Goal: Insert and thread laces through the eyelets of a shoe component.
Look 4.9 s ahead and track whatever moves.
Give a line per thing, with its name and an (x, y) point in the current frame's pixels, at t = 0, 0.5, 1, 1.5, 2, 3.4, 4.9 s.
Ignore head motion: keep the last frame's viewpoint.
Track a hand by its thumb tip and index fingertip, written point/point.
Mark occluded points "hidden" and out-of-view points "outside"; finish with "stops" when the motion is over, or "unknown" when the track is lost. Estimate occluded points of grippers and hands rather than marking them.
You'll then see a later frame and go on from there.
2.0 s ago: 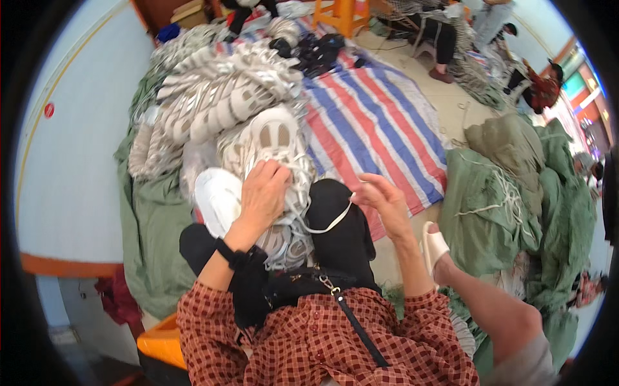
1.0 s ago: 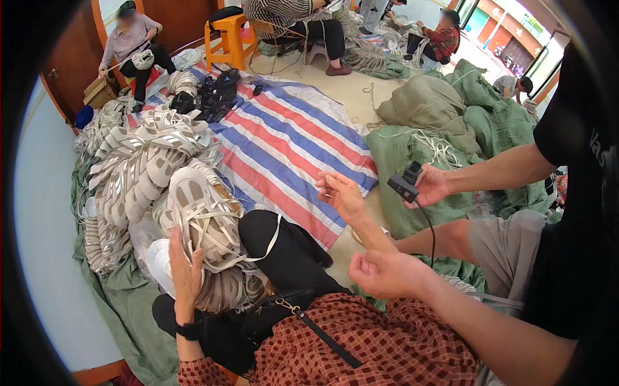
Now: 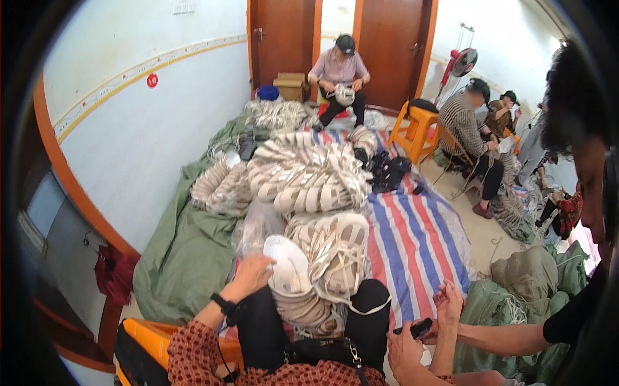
right hand: (407, 346)/(394, 337) (411, 337)/(402, 326) (417, 322)/(411, 313) (408, 320)/(406, 315) (403, 321)/(404, 315) (407, 330)/(405, 328) (440, 308)/(417, 309)

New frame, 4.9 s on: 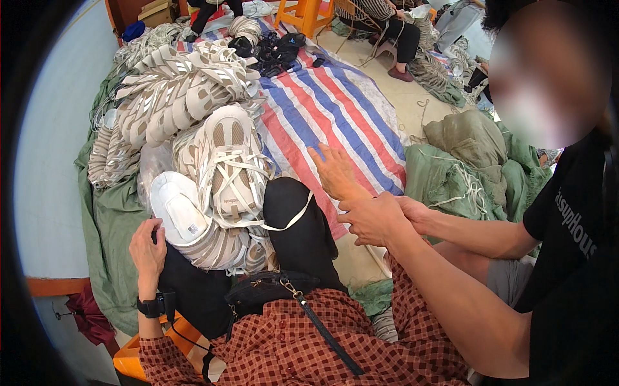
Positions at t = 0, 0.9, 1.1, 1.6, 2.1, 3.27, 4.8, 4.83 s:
left hand: (160, 230)/(157, 223) (169, 224)/(166, 217) (157, 232)/(155, 225) (159, 228)/(158, 221) (158, 228)/(156, 221) (158, 226)/(156, 220) (338, 254)/(328, 223) (338, 254)/(329, 223)
right hand: (378, 192)/(349, 199) (375, 197)/(354, 206) (375, 200)/(351, 207) (375, 195)/(351, 209) (327, 189)/(318, 179) (329, 168)/(326, 155) (250, 163)/(233, 156) (250, 164)/(231, 158)

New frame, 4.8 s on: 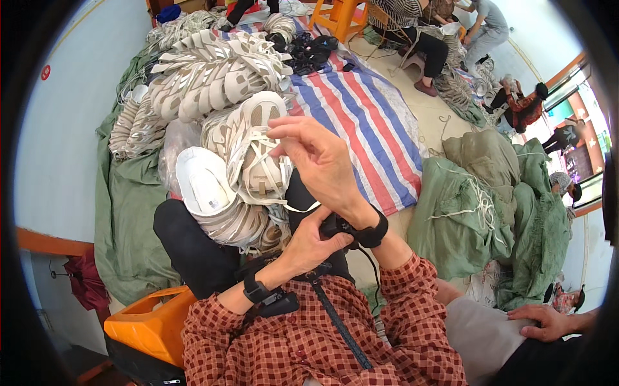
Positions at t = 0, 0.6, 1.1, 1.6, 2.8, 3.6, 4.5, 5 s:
left hand: (355, 237)/(349, 210) (358, 241)/(357, 215) (373, 241)/(370, 216) (366, 239)/(365, 219) (251, 227)/(256, 213) (246, 186)/(241, 173) (121, 150)/(128, 138) (96, 217)/(95, 211)
right hand: (288, 142)/(273, 133) (304, 141)/(291, 133) (364, 115)/(356, 104) (364, 124)/(354, 116) (427, 180)/(422, 169) (313, 176)/(305, 169) (249, 40)/(241, 26) (170, 114)/(165, 114)

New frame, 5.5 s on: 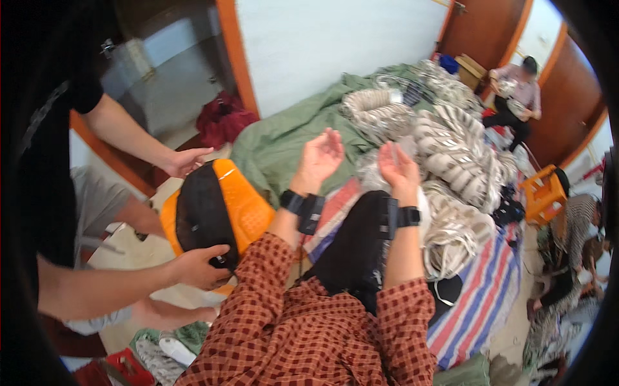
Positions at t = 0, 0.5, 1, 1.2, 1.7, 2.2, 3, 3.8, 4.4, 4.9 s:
left hand: (325, 134)/(327, 130) (329, 143)/(335, 137) (337, 142)/(353, 138) (341, 144)/(358, 140) (344, 149)/(360, 146) (344, 145)/(362, 140) (357, 155)/(373, 153) (400, 192)/(417, 179) (409, 235)/(424, 226) (443, 241)/(449, 235)
right hand: (400, 147)/(393, 145) (400, 150)/(396, 142) (393, 153)/(390, 140) (394, 152)/(391, 139) (407, 158)/(403, 148) (418, 154)/(415, 144) (478, 168)/(478, 157) (512, 279)/(523, 268) (463, 335)/(467, 328) (461, 277)/(464, 271)

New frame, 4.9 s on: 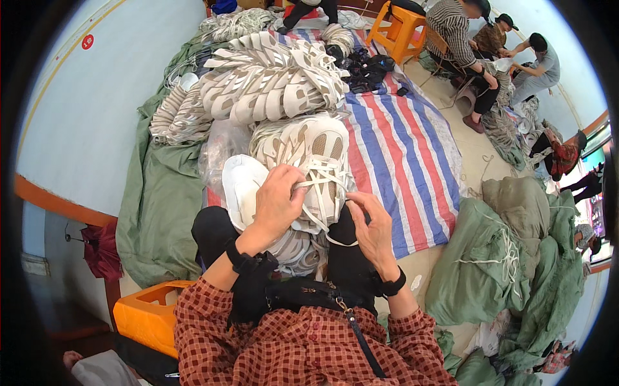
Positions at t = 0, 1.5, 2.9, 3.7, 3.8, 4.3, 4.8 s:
white shoelace: (322, 181) (298, 176) (315, 181) (305, 174) (306, 166) (315, 179) (315, 179)
left hand: (301, 190)/(301, 179) (126, 207)/(129, 215) (285, 188)/(286, 199) (92, 205)/(85, 184) (109, 211)/(103, 189) (110, 186)/(113, 180) (287, 183)/(289, 178)
right hand: (355, 205)/(353, 197) (341, 184)/(343, 176) (384, 224)/(378, 233) (483, 273)/(485, 268) (494, 277)/(493, 271) (360, 195)/(357, 192) (344, 184)/(341, 181)

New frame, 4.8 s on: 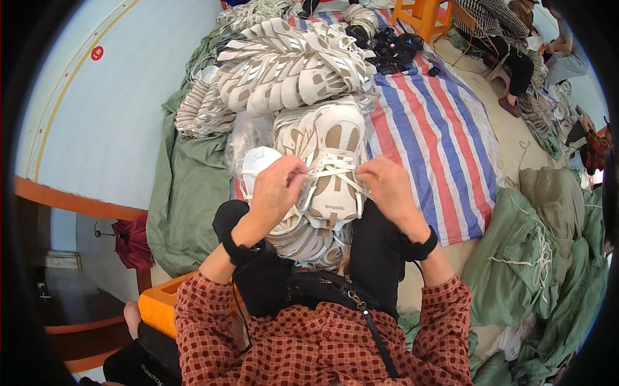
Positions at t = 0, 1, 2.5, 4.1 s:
white shoelace: (334, 171) (321, 169) (310, 157) (328, 157)
beige and white shoe upper: (337, 162) (337, 160) (336, 163) (327, 153)
left hand: (302, 178)/(303, 172) (317, 191)/(313, 168) (169, 145)/(175, 136) (345, 180)/(356, 172)
right hand: (364, 176)/(362, 174) (333, 178)/(336, 170) (367, 188)/(363, 174) (383, 163)/(384, 154)

